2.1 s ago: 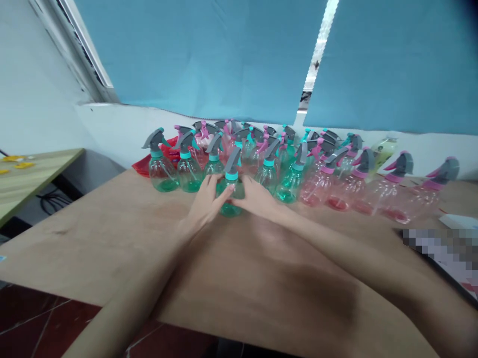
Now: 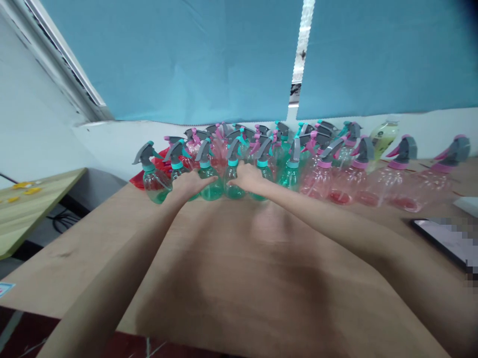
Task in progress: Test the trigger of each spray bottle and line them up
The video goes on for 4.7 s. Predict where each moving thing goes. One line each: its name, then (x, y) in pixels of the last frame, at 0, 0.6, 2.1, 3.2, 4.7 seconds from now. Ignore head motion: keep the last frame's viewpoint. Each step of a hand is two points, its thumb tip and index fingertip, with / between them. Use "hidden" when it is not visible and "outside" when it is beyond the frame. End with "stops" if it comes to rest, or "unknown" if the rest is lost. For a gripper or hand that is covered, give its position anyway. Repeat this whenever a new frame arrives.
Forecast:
green spray bottle with grey trigger head: (261, 174) (261, 174) (306, 225) (320, 209) (324, 207)
left hand: (218, 178)/(199, 175) (239, 197)/(233, 192) (314, 199)/(314, 188) (327, 192)/(329, 185) (330, 193)/(334, 185)
right hand: (229, 185)/(240, 168) (264, 179)/(270, 171) (317, 246)/(306, 215) (327, 232)/(317, 214) (330, 232)/(317, 214)

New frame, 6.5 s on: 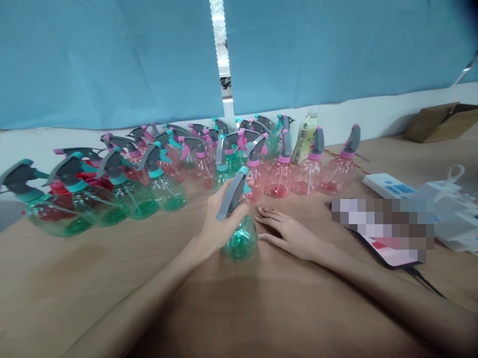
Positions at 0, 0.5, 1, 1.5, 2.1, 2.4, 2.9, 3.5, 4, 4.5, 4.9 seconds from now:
left hand: (245, 203)/(249, 190) (246, 202)/(247, 193) (244, 203)/(246, 197) (244, 206)/(246, 204) (244, 206)/(247, 200) (246, 203)/(248, 198) (247, 203)/(248, 198) (246, 203)/(247, 199) stops

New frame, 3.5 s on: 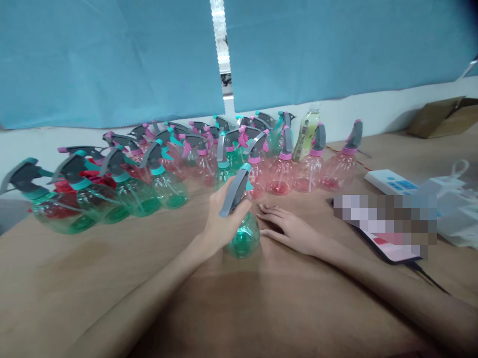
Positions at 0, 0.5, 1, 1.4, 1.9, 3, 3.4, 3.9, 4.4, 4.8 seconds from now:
green spray bottle with grey trigger head: (241, 219) (240, 220) (240, 220) (242, 219) (242, 218) (242, 218) (242, 219) (241, 219) (240, 220) (220, 224)
left hand: (247, 199)/(248, 196) (245, 201)/(244, 200) (245, 201)/(245, 201) (248, 200)/(247, 199) (250, 198)/(250, 195) (248, 198)/(248, 197) (247, 198)/(248, 198) (245, 200)/(248, 197) (246, 198)/(249, 181) (225, 201)/(225, 185)
right hand: (262, 234)/(256, 215) (262, 234)/(255, 215) (262, 234)/(256, 215) (262, 234)/(257, 215) (262, 234)/(256, 215) (262, 234)/(256, 215) (262, 234)/(256, 215) (262, 234)/(256, 214) (264, 234)/(257, 221) (232, 259)/(230, 217)

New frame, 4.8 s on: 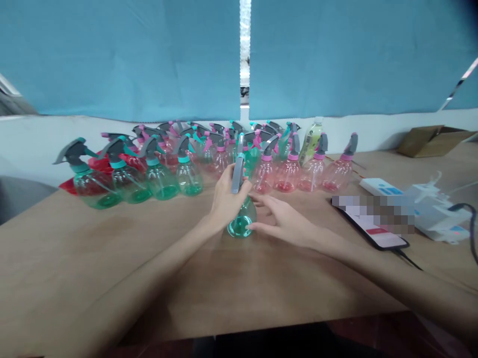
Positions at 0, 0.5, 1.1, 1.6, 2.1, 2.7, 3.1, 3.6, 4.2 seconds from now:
green spray bottle with grey trigger head: (240, 201) (202, 198) (214, 179) (213, 175) (213, 170) stops
green spray bottle with grey trigger head: (241, 151) (241, 151) (241, 151) (241, 151) (241, 151) (239, 171) (239, 192) (253, 201) (255, 193)
left hand: (246, 183)/(246, 170) (201, 201)/(187, 178) (202, 223)/(202, 209) (201, 224)/(203, 212) (201, 220)/(203, 211) (205, 209)/(204, 208) (235, 184)/(224, 165) (259, 184)/(261, 173) (259, 182)/(265, 169)
right hand: (250, 228)/(248, 197) (203, 211)/(210, 191) (206, 187)/(224, 172) (205, 182)/(221, 165) (246, 177)/(249, 171) (232, 172)/(243, 166) (229, 198)/(243, 186) (249, 231)/(254, 197) (272, 230)/(270, 207)

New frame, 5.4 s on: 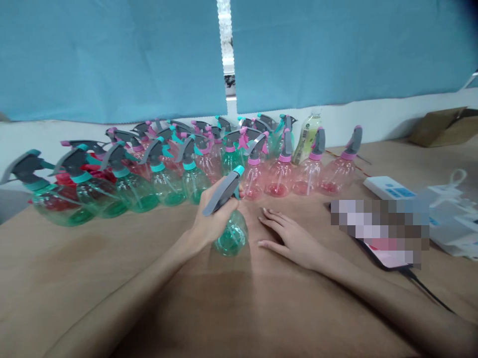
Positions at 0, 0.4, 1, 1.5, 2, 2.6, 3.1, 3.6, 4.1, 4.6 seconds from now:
green spray bottle with grey trigger head: (229, 219) (230, 218) (235, 219) (235, 219) (235, 219) (234, 221) (234, 222) (234, 221) (240, 221) (239, 221)
left hand: (237, 201)/(241, 197) (239, 200)/(245, 189) (243, 201)/(249, 182) (243, 201)/(248, 182) (242, 201)/(248, 188) (241, 202)/(243, 198) (241, 202)/(244, 199) (241, 201)/(246, 182) (247, 200)/(248, 182) (248, 204)/(252, 186)
right hand: (260, 246)/(259, 219) (260, 246)/(258, 219) (261, 246)/(257, 219) (261, 245)/(260, 218) (261, 245)/(259, 219) (261, 246)/(258, 219) (261, 246)/(259, 219) (262, 245)/(258, 219) (232, 277)/(237, 215) (231, 269)/(237, 209)

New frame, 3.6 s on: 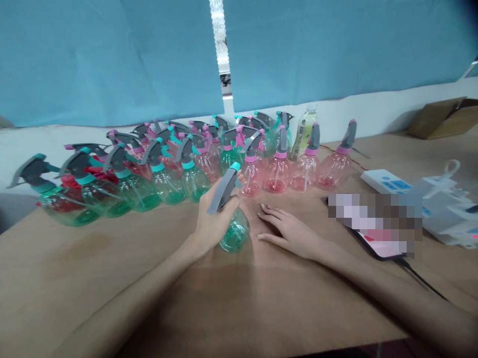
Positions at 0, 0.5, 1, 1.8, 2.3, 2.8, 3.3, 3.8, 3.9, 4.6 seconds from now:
left hand: (238, 197)/(243, 178) (244, 196)/(244, 179) (244, 200)/(248, 182) (231, 194)/(237, 187) (230, 195)/(233, 190) (231, 192)/(236, 177) stops
right hand: (260, 239)/(257, 215) (231, 270)/(236, 211) (230, 262)/(235, 205) (260, 237)/(260, 207) (260, 236)/(259, 210) (261, 236)/(260, 209) (261, 236)/(259, 212) stops

